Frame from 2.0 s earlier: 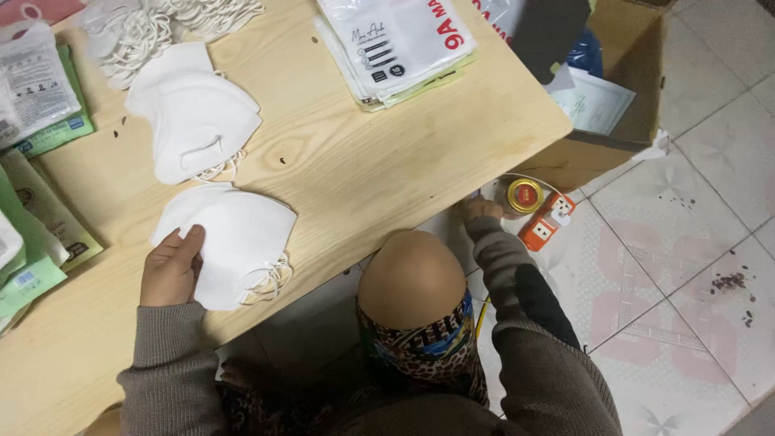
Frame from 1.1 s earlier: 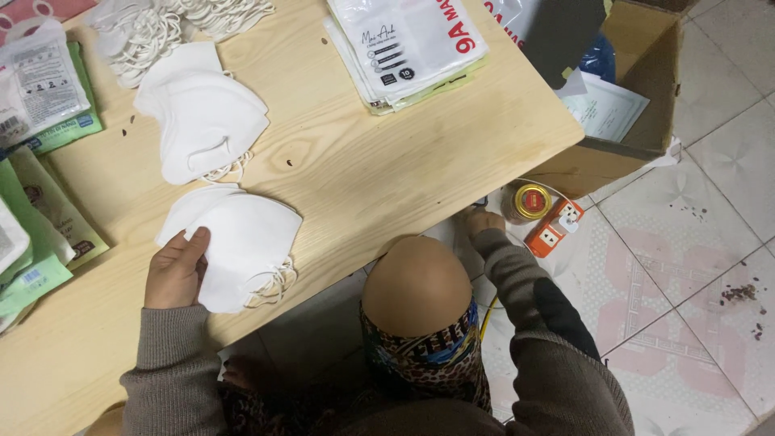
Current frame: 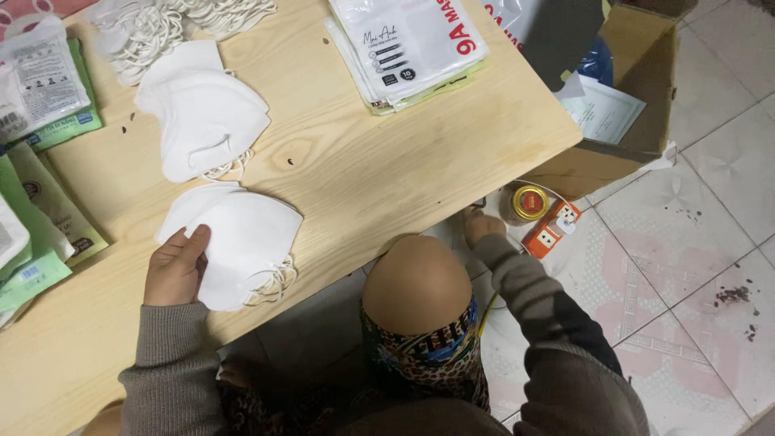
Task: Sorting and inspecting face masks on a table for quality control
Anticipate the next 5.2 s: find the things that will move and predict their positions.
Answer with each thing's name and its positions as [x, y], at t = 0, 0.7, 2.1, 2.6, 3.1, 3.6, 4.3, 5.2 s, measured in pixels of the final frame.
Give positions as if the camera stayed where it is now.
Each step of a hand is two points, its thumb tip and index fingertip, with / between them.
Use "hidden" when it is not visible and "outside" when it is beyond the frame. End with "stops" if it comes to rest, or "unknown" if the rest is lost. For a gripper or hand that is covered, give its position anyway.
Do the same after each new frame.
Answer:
stack of white face masks: [235, 245] [208, 244] [190, 250] [198, 246] [196, 248] [197, 249] [201, 248] [216, 250]
white face mask with loop across it: [212, 125] [212, 125] [217, 213] [199, 234] [190, 239] [191, 245] [200, 248] [215, 249]
left hand: [195, 234]/[201, 229] [153, 227]/[162, 218] [153, 219]/[169, 217] [146, 218]/[164, 213] [155, 223]/[166, 210] [147, 219]/[168, 203] [158, 220]/[182, 204] [174, 217]/[189, 205]
right hand: [467, 227]/[472, 227] [299, 189]/[288, 171] [186, 178]/[174, 167] [191, 197]/[204, 191] [191, 205]/[188, 169] [185, 208]/[172, 192] [190, 126]/[183, 122] [236, 108]/[239, 66]

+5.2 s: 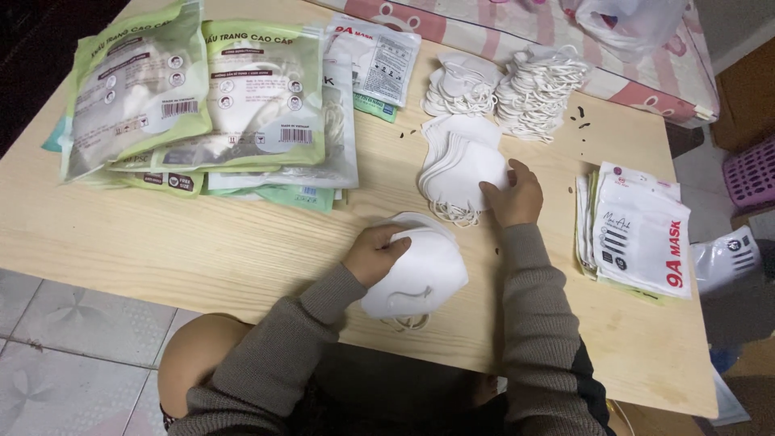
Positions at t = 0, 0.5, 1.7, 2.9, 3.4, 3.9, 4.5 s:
stack of white face masks: [412, 271] [406, 269] [411, 265] [412, 271] [403, 272] [403, 256] [411, 261]
white face mask: [470, 177] [486, 217] [415, 264] hidden hidden hidden hidden
white face mask: hidden [463, 172] [463, 172] [414, 270] hidden hidden hidden
white face mask: hidden hidden hidden [465, 178] [411, 230] [390, 245] [409, 258]
left hand: [410, 229]/[419, 226] [400, 225]/[409, 223] [405, 223]/[411, 220] [401, 232]/[405, 226] [400, 245]/[399, 221] [387, 219]/[388, 215] [399, 225]/[403, 218]
right hand: [485, 184]/[512, 163] [520, 197]/[521, 195] [476, 184]/[509, 165] [491, 191]/[521, 167] [465, 213]/[461, 188] [451, 240]/[443, 220] [450, 232]/[449, 223]

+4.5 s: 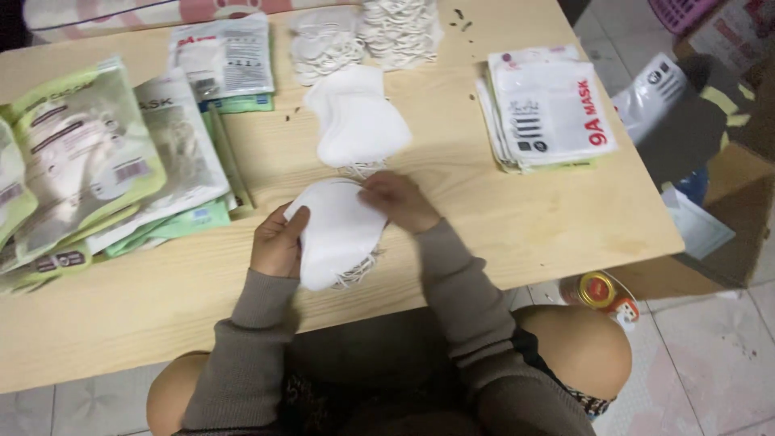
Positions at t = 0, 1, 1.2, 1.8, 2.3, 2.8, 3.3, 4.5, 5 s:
white face mask: [364, 131] [365, 131] [362, 133] [359, 133] [376, 206] [353, 231] [352, 235] [354, 238] hidden
white face mask: hidden hidden hidden hidden [354, 128] [354, 128] [354, 128] [370, 144] [348, 233]
left hand: [305, 208]/[308, 200] [318, 214]/[322, 203] [318, 215]/[321, 205] [317, 213]/[322, 204] stops
right hand: [365, 191]/[363, 183] [393, 125]/[400, 114] [399, 127]/[402, 110] [397, 123]/[397, 121] [388, 161]/[385, 155] [371, 187]/[371, 182] [366, 199]/[368, 195] [403, 121]/[405, 116] [345, 203]/[350, 195]

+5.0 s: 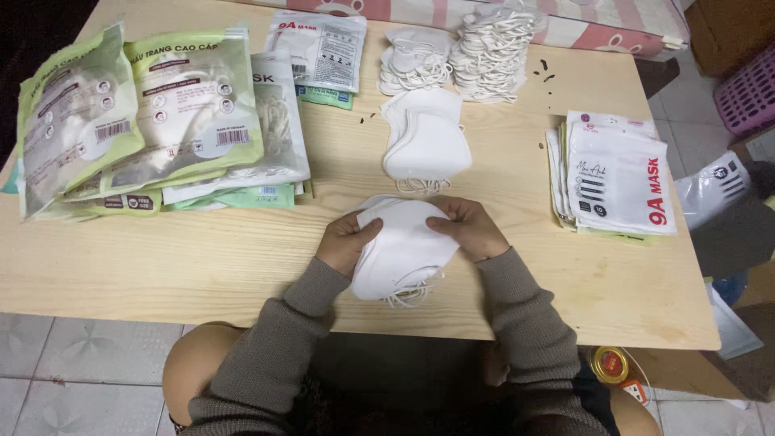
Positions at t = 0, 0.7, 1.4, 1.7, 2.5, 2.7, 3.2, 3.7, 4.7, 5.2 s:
white face mask: [432, 147] [432, 147] [432, 147] [440, 149] [469, 193] [416, 244] [405, 254] [393, 260] [402, 258] hidden
white face mask: hidden hidden hidden hidden [442, 167] [442, 167] [442, 167] [442, 167] [472, 170] [408, 240]
left hand: [381, 216]/[383, 213] [385, 220]/[384, 212] [384, 221]/[383, 212] [384, 221]/[384, 213] [382, 222]/[382, 216] [378, 222]/[379, 217] [384, 224]/[382, 216] [373, 228]/[372, 214] [384, 235]/[386, 224] [379, 216]/[382, 216]
right hand: [414, 218]/[419, 211] [438, 157]/[466, 128] [451, 151]/[465, 139] [469, 146]/[481, 135] [493, 171]/[498, 163] [438, 208]/[439, 198] [450, 211]/[448, 205] [461, 182]/[487, 147] [494, 163]/[493, 141] [434, 216]/[427, 196]

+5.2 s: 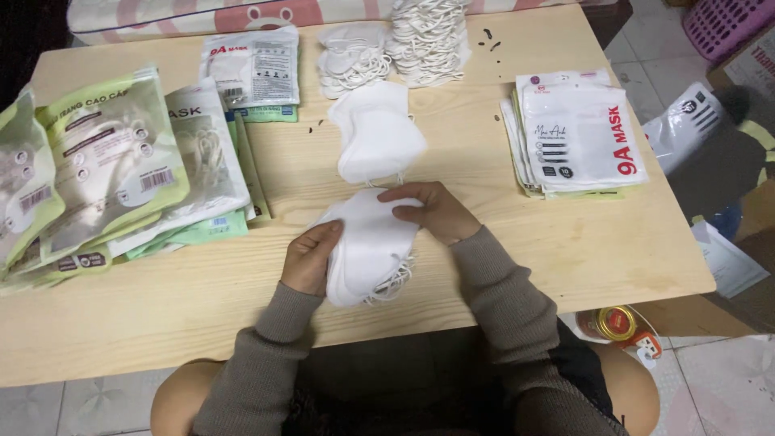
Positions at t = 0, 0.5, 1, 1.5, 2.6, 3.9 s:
stack of white face masks: [361, 251] [346, 249] [290, 240] [337, 261] [354, 255] [344, 263]
white face mask: [369, 242] [352, 245] [289, 238] [349, 258] [365, 252] hidden
small bunch of white face masks: hidden hidden [364, 234] [394, 159] [389, 160] hidden
white face mask: hidden hidden hidden hidden [399, 155] [375, 223]
left hand: [338, 224]/[344, 222] [313, 221]/[317, 219] [235, 224]/[244, 210] [313, 235]/[320, 230] [331, 220]/[341, 213] [320, 215]/[334, 213]
right hand: [392, 212]/[381, 194] [414, 189]/[408, 178] [354, 237]/[369, 195] [412, 156]/[424, 139] [415, 152]/[431, 122] [395, 179]/[394, 171]

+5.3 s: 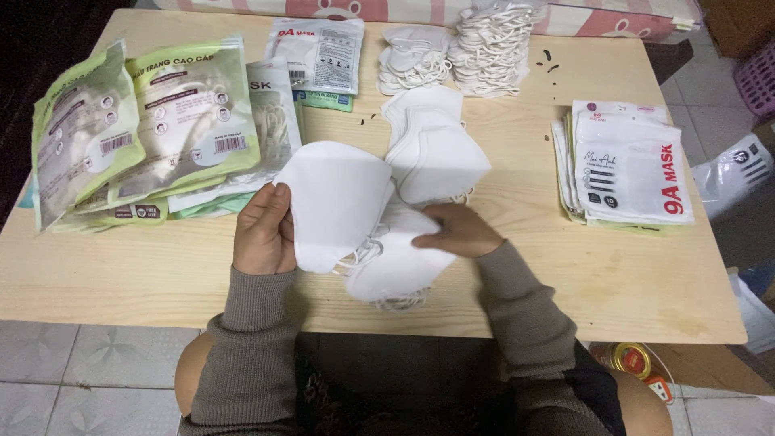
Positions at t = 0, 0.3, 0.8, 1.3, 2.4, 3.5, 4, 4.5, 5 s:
stack of white face masks: [394, 257] [454, 190] [440, 186] stops
white face mask: [335, 203] [366, 221] [395, 250] [389, 247] hidden hidden hidden hidden hidden
white face mask: hidden hidden [456, 187] [475, 185] [393, 247] [390, 251] hidden hidden hidden
white face mask: hidden hidden hidden hidden [441, 187] [469, 170] [395, 240] [390, 242] [390, 250]
left hand: [284, 190]/[292, 185] [316, 200]/[325, 200] [372, 220]/[381, 223] [368, 217]/[375, 219] [371, 218]/[379, 219] [371, 219]/[377, 219] [365, 212]/[373, 210] [370, 215]/[376, 218] [376, 223]/[379, 220]
right hand: [413, 237]/[414, 219] [469, 175]/[482, 157] [474, 175]/[487, 155] [509, 167]/[520, 153] [446, 181]/[445, 177] [492, 158]/[512, 156] [403, 210]/[405, 203] [444, 177]/[444, 169] [458, 188]/[482, 155]

